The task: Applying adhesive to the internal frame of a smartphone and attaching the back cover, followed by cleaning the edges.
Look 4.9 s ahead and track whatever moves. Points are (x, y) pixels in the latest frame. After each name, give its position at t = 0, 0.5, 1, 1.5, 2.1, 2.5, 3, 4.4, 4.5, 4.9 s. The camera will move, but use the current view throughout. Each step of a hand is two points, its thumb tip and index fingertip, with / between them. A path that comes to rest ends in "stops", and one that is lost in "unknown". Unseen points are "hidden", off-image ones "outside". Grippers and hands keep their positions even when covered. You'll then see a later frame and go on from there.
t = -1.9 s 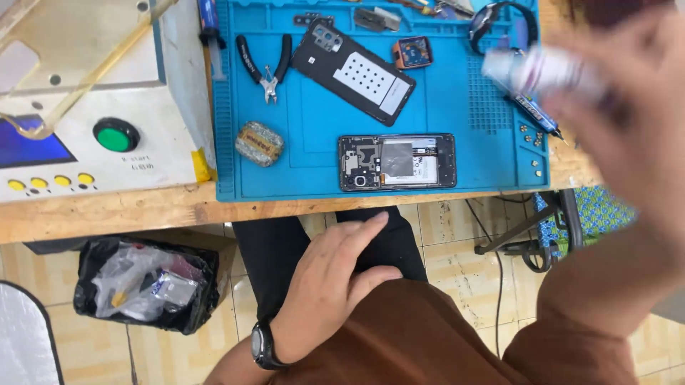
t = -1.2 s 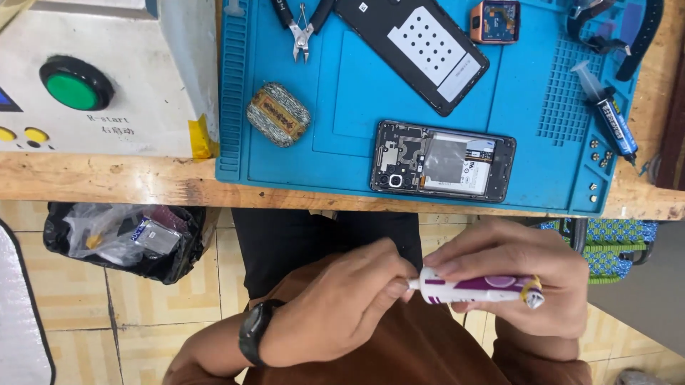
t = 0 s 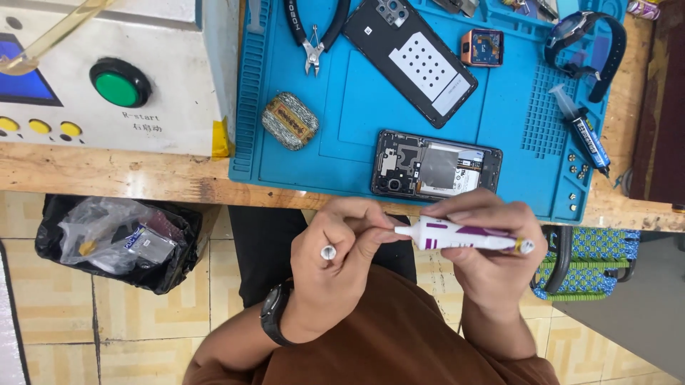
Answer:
white and purple glue tube: (467, 236) (451, 167) (425, 156) (421, 155) (420, 147) (421, 140) (425, 131) (434, 118) (436, 119) (442, 120)
small glue tube cap with pin: (329, 252) (367, 299) hidden hidden hidden hidden hidden hidden hidden hidden
left hand: (380, 232)/(343, 252) (385, 263)/(367, 293) (427, 269)/(416, 259) (416, 254)/(411, 252) (419, 250)/(413, 248) (420, 238)/(411, 240) (426, 234)/(416, 234) (439, 232)/(423, 229) (441, 234)/(424, 231) (445, 237)/(430, 227)
right hand: (446, 252)/(462, 221) (430, 177)/(443, 152) (404, 172)/(422, 145) (398, 170)/(416, 143) (398, 157)/(414, 136) (399, 147)/(416, 128) (400, 134)/(418, 120) (411, 118)/(428, 108) (412, 119)/(430, 109) (418, 119)/(436, 113)

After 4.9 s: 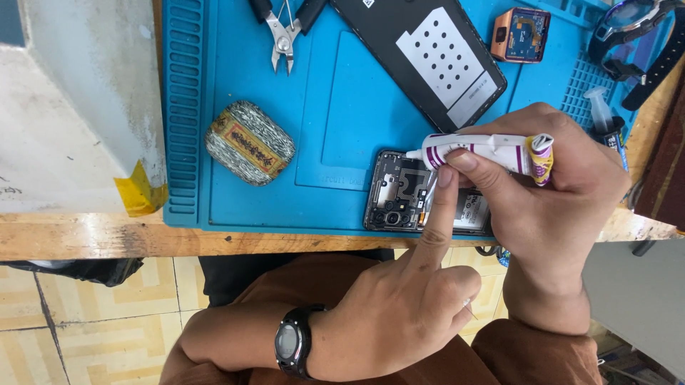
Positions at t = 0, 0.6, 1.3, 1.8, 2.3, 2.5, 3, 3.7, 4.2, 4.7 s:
white and purple glue tube: (481, 153) (492, 153) (509, 155) (523, 157) (536, 159) (542, 158) (554, 163) (571, 166) (584, 169) (595, 172)
left hand: (462, 289)/(449, 288) (464, 289)/(452, 291) (474, 293)/(461, 290) (484, 297)/(472, 289) (494, 292)/(488, 284) (496, 289)/(492, 284) (505, 294)/(502, 285) (516, 290)/(517, 284) (528, 290)/(527, 286) (535, 293)/(533, 288)
right hand: (446, 148)/(472, 141) (459, 146)/(484, 139) (476, 148)/(497, 143) (492, 151)/(515, 150) (502, 150)/(528, 152) (512, 150)/(534, 155) (524, 153)/(542, 156) (543, 159)/(561, 163) (555, 159)/(575, 164) (567, 163)/(584, 168)

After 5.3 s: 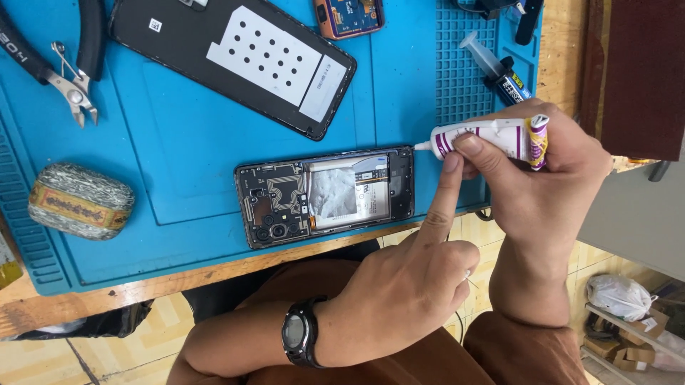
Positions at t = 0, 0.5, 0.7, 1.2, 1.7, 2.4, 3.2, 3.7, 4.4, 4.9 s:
white and purple glue tube: (484, 139) (485, 149) (485, 154) (483, 168) (483, 182) (483, 200) (477, 219) (463, 219) (443, 221) (426, 222)
left hand: (461, 270)/(449, 268) (463, 282)/(444, 284) (464, 286)/(447, 286) (464, 303)/(443, 307) (463, 309)/(445, 312) (463, 324)/(441, 330) (443, 331)/(438, 336) (438, 336)/(429, 339) (423, 332)/(413, 340) (413, 336)/(402, 344)
right hand: (454, 133)/(476, 135) (459, 144)/(476, 143) (459, 147)/(477, 148) (456, 162)/(473, 161) (457, 176)/(475, 175) (456, 197)/(474, 191) (451, 215)/(470, 204) (437, 219)/(456, 205) (418, 221)/(438, 207) (401, 224)/(422, 209)

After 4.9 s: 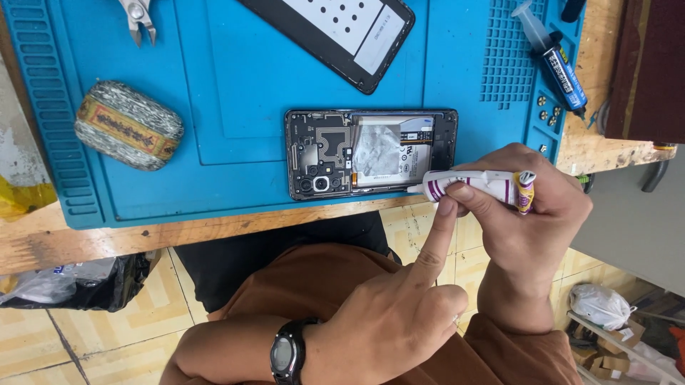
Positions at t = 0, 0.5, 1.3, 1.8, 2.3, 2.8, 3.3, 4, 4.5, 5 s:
white and purple glue tube: (474, 186) (460, 187) (433, 190) (416, 189) (405, 188) (391, 189) (376, 189) (348, 190) (341, 185) (346, 170)
left hand: (445, 304)/(438, 309) (437, 308)/(426, 309) (420, 307)/(404, 316) (414, 312)/(393, 318) (403, 312)/(383, 317) (394, 312)/(371, 323) (388, 315)/(365, 322) (376, 312)/(348, 327) (372, 309)/(343, 321) (373, 298)/(343, 311)
right hand: (449, 186)/(469, 174) (433, 187)/(453, 176) (406, 190)/(425, 174) (390, 191)/(410, 174) (379, 190)/(402, 176) (365, 192)/(389, 174) (352, 191)/(371, 173) (319, 195)/(343, 174) (311, 191)/(337, 171) (317, 174)/(348, 159)

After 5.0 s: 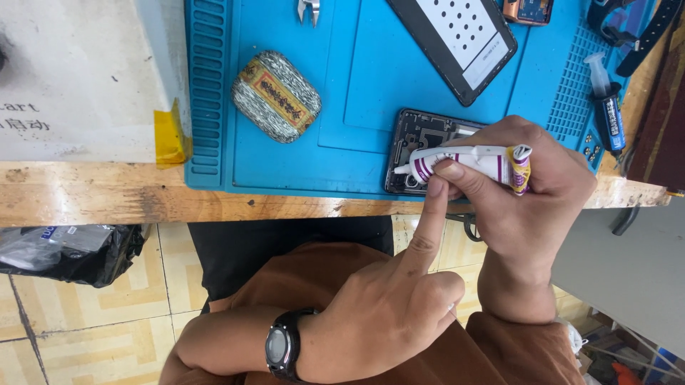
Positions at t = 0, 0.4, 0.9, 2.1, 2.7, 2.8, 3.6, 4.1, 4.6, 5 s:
white and purple glue tube: (464, 165) (466, 153) (470, 136) (546, 238) (509, 207) (508, 207) (486, 204) (474, 201) (490, 203) (618, 262)
left hand: (452, 289)/(431, 296) (449, 282)/(431, 287) (453, 260)/(438, 268) (473, 305)/(467, 319) (456, 275)/(450, 295) (451, 277)/(451, 296) (440, 280)/(435, 299) (432, 278)/(428, 298) (444, 283)/(435, 298) (509, 292)/(517, 315)
right hand: (435, 164)/(464, 155) (436, 149)/(462, 140) (438, 129)/(464, 128) (533, 238)/(534, 223) (485, 213)/(509, 191) (480, 214)/(508, 191) (457, 207)/(490, 186) (444, 200)/(477, 182) (456, 196)/(491, 186) (606, 254)/(602, 251)

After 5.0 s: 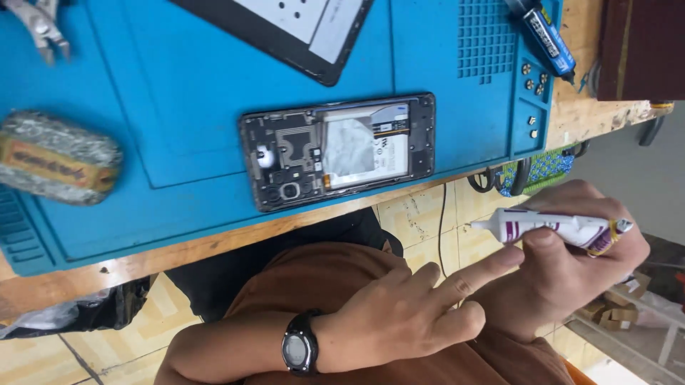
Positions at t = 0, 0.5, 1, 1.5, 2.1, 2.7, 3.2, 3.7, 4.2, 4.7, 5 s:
white and purple glue tube: (553, 229) (500, 186) (488, 183) (490, 193) (450, 196) (511, 180) (513, 166) (506, 134) (523, 104) (363, 97) (318, 110)
left hand: (447, 284)/(451, 313) (441, 258)/(432, 279) (437, 258)/(427, 276) (425, 266)/(427, 286) (411, 271)/(401, 291) (456, 255)/(452, 274) (460, 244)/(455, 265) (461, 227)/(461, 246) (478, 221)/(470, 237) (426, 263)/(397, 264) (402, 259)/(377, 278)
right hand: (531, 226)/(540, 215) (476, 185)/(492, 171) (460, 186)/(485, 167) (459, 196)/(489, 176) (417, 192)/(445, 177) (482, 175)/(503, 164) (483, 159)/(505, 152) (469, 122)/(499, 119) (492, 87)/(515, 94) (321, 97)/(354, 72) (276, 131)/(308, 88)

